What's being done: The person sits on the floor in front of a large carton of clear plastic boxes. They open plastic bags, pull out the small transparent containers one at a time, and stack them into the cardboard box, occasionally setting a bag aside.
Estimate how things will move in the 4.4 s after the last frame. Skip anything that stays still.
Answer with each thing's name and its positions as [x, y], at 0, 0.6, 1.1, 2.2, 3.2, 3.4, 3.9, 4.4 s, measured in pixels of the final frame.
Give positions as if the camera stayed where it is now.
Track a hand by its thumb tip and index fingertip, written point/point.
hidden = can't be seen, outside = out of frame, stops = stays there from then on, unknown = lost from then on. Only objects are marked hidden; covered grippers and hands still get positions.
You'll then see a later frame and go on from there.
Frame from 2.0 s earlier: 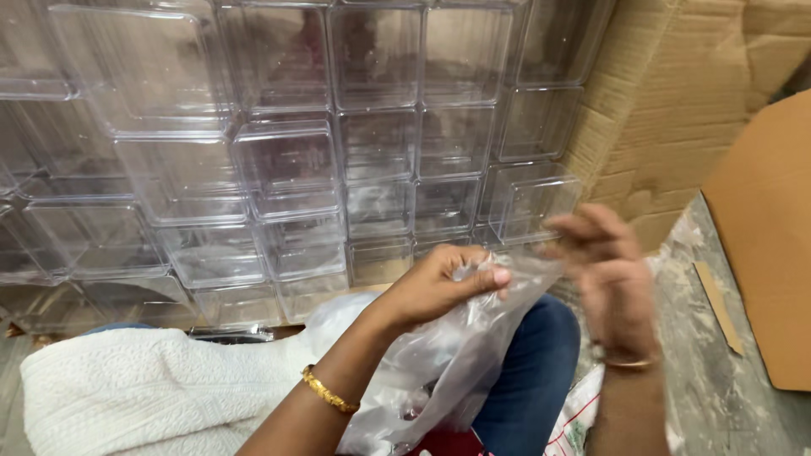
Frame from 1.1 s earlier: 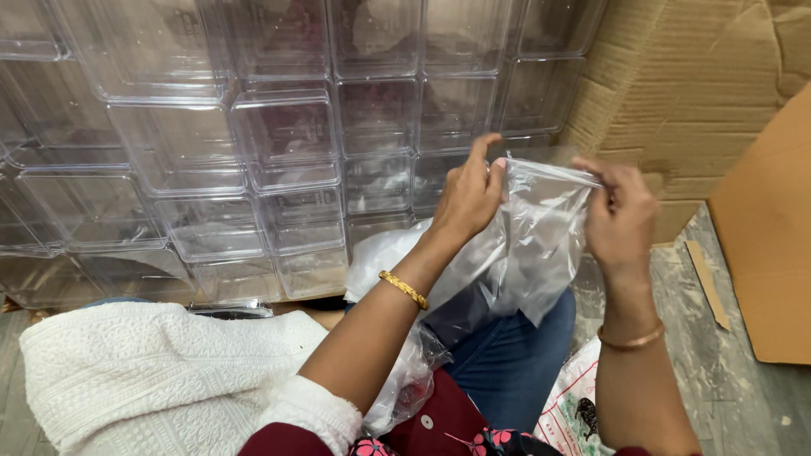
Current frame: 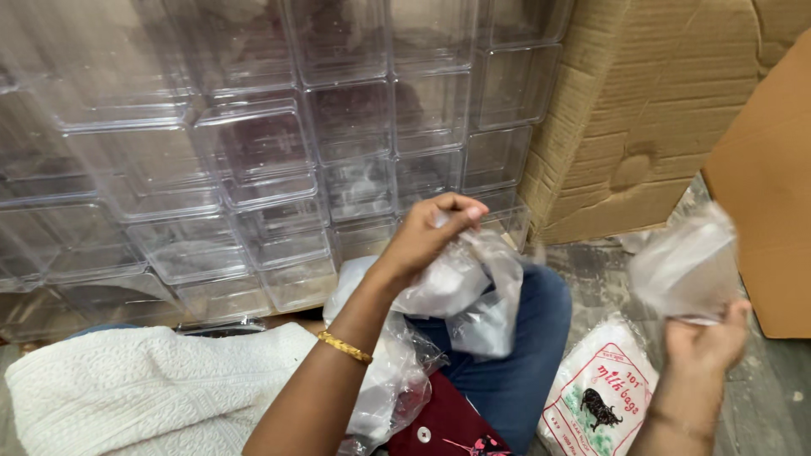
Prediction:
bunch of clear plastic bags: [456, 285] [469, 281] [432, 301] [412, 285] [469, 270] [459, 276] [365, 302] [258, 273]
clear plastic bag: hidden hidden [498, 310] [580, 278] hidden hidden hidden hidden
clear plastic bag: hidden hidden hidden hidden hidden hidden [381, 255] [305, 243]
clear plastic box: [494, 228] [494, 228] [494, 228] [560, 274] hidden hidden hidden hidden
left hand: [479, 212]/[488, 212] [484, 215]/[500, 216] [475, 235]/[479, 250] [525, 271]/[515, 249] [455, 161]/[481, 177] [445, 166]/[464, 180] [321, 223]/[331, 247] [218, 163]/[221, 124]
right hand: [767, 287]/[728, 242] [575, 247]/[582, 184] [544, 258]/[531, 281] [616, 278]/[609, 259] unknown

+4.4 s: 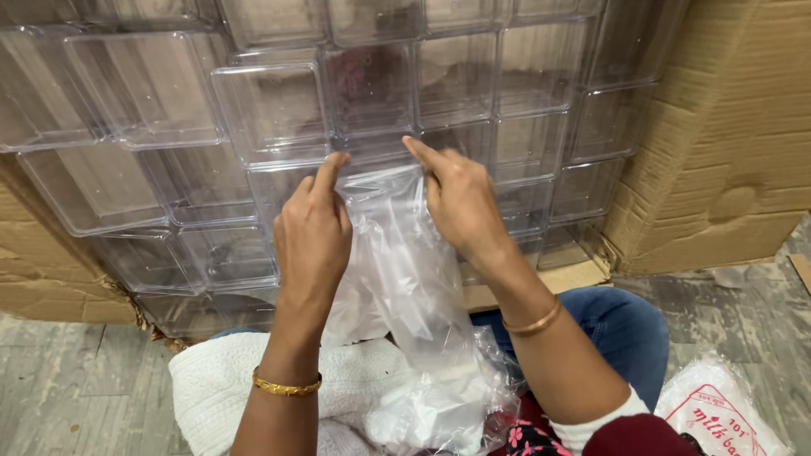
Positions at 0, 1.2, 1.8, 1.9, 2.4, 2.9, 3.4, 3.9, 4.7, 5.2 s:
bunch of clear plastic bags: [361, 285] [416, 317] [418, 308] [415, 312] [437, 333] [390, 336] [393, 345] [392, 354] [383, 338] [416, 330]
clear plastic bag: [403, 260] [774, 276] hidden hidden hidden hidden hidden hidden hidden hidden
clear plastic bag: hidden hidden hidden hidden hidden [426, 309] [412, 325] [410, 333] [715, 301] hidden
clear plastic box: [378, 177] [792, 271] hidden hidden hidden hidden hidden hidden hidden hidden
left hand: [335, 186]/[341, 154] [407, 218]/[413, 214] [432, 243]/[428, 222] [432, 249]/[432, 224] [445, 265]/[456, 261] [373, 254]/[365, 256] [355, 259]/[356, 243] [370, 262]/[375, 251] [371, 249]/[380, 239] [392, 230]/[404, 216]
right hand: [431, 167]/[405, 136] outside [761, 219]/[742, 198] [770, 240]/[755, 223] [477, 277]/[472, 261] [463, 238]/[456, 240] [449, 249]/[437, 229] [444, 256]/[426, 261] [757, 310]/[739, 299] [433, 322]/[434, 279]

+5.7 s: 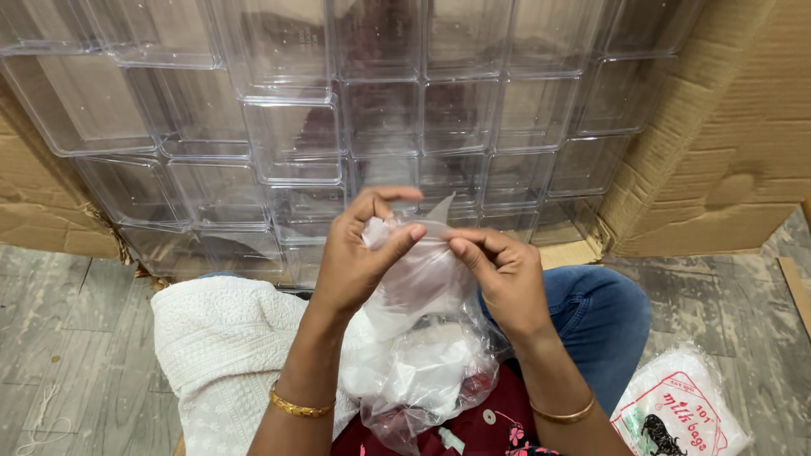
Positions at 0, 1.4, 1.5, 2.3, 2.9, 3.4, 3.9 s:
bunch of clear plastic bags: [412, 272] [403, 289] [404, 289] [400, 287] [244, 232] [103, 182] [229, 239]
clear plastic bag: hidden [441, 282] [442, 270] [576, 287] hidden hidden hidden
row of clear plastic boxes: hidden hidden hidden hidden [262, 47] [270, 42] [366, 113]
left hand: [416, 231]/[398, 232] [406, 201]/[417, 191] [403, 193]/[404, 180] [442, 209]/[441, 190] unknown
right hand: [457, 246]/[450, 235] [484, 194]/[476, 187] [474, 189]/[471, 183] [632, 307]/[626, 255] outside [349, 87]/outside [497, 165]/[556, 77]

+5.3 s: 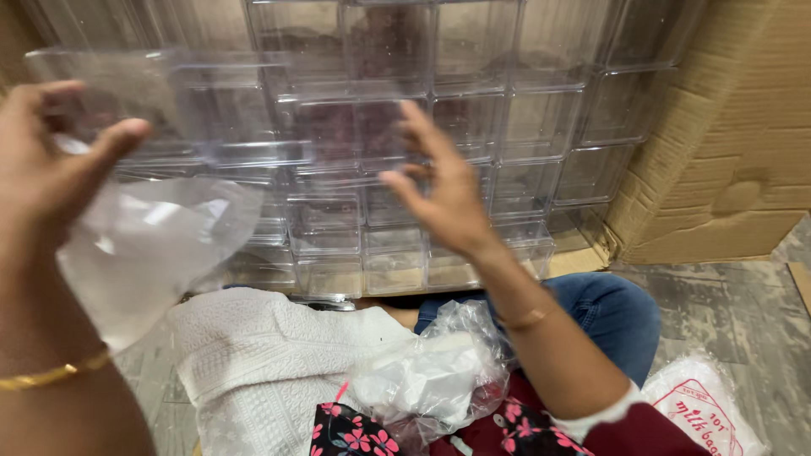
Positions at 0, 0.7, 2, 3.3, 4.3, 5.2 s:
bunch of clear plastic bags: [146, 241] [244, 248] [424, 364] [410, 381] [416, 395] [413, 390]
clear plastic box: hidden [461, 209] [467, 264] [457, 307] [457, 314] [453, 316]
row of clear plastic boxes: [228, 114] [265, 205] stops
left hand: [150, 127]/[85, 95] [383, 198]/[366, 167] [439, 269]/[422, 267] [441, 294]/[443, 292] [471, 369]/[461, 252] [465, 344]/[475, 291]
right hand: [387, 179]/[406, 104] [553, 225]/[581, 185] [518, 276]/[511, 260] [461, 379]/[490, 246] [468, 382]/[477, 258] [465, 367]/[463, 254]

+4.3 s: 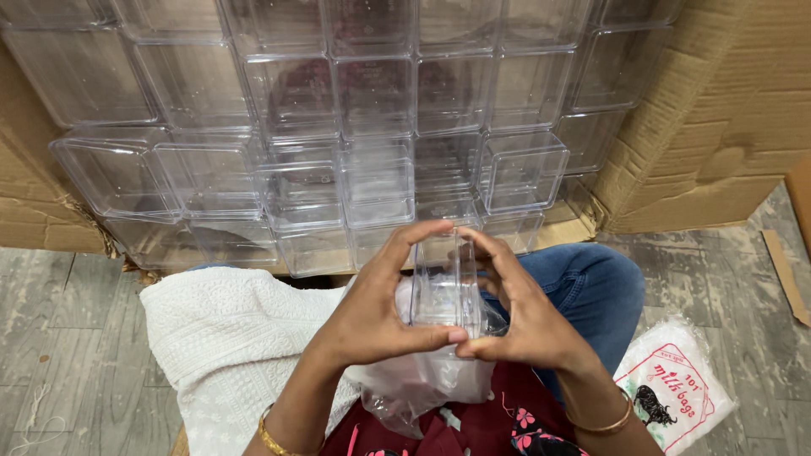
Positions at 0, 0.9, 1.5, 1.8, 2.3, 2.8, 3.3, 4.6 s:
bunch of clear plastic bags: [405, 367] [402, 363] [399, 293] [399, 286] [410, 284] [429, 303] [423, 263] [459, 258]
clear plastic bag: hidden hidden hidden hidden hidden [458, 292] [559, 226] [728, 330]
clear plastic box: [446, 285] [442, 287] [452, 180] [456, 164] stops
clear plastic box: [523, 174] [523, 174] [523, 174] [523, 174] [523, 174] [523, 174] [523, 174] [730, 323]
left hand: [461, 340]/[449, 223] [454, 315]/[464, 262] [389, 190]/[373, 166] [375, 184]/[379, 172] [413, 225]/[415, 198] [419, 202]/[422, 226] [479, 173]/[495, 148] [472, 194]/[474, 175]
right hand: [457, 353]/[466, 229] [454, 339]/[450, 226] [420, 206]/[491, 144] [448, 184]/[473, 158] [447, 243]/[445, 233] [505, 208]/[495, 220] [571, 175]/[556, 141] [778, 342]/[764, 328]

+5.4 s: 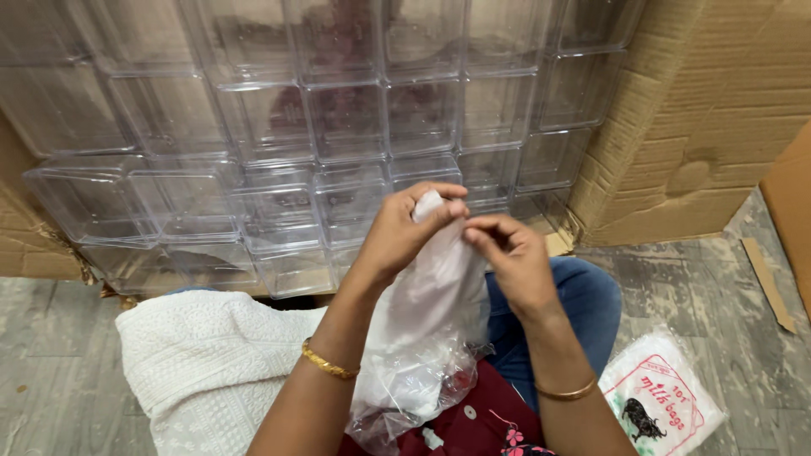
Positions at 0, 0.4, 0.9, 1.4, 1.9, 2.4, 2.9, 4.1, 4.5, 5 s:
bunch of clear plastic bags: [431, 279] [418, 284] [414, 298] [406, 288] [392, 278] [381, 290] [359, 288] [402, 272] [393, 289] [367, 299]
clear plastic bag: hidden hidden [433, 266] [449, 243] [429, 249] [399, 257] [676, 336] hidden hidden hidden
clear plastic bag: hidden hidden hidden hidden hidden hidden hidden hidden [406, 269] [385, 253]
clear plastic box: [424, 177] [424, 177] [424, 177] [424, 177] [424, 177] [404, 218] [709, 317] hidden hidden hidden
left hand: [456, 200]/[461, 198] [422, 205]/[429, 227] [426, 214]/[427, 244] [405, 188]/[397, 188] [368, 199]/[379, 192] [363, 179]/[369, 167] [362, 208]/[364, 198] [405, 217]/[408, 204] [382, 219]/[390, 237] [339, 206]/[340, 185]
right hand: [466, 235]/[464, 216] [484, 210]/[473, 212] [462, 218]/[456, 213] [491, 165]/[486, 159] [471, 176]/[465, 167] [420, 203]/[391, 231] [742, 306]/[723, 304] [427, 227]/[421, 218] [431, 216]/[424, 231] [421, 176]/[408, 162]

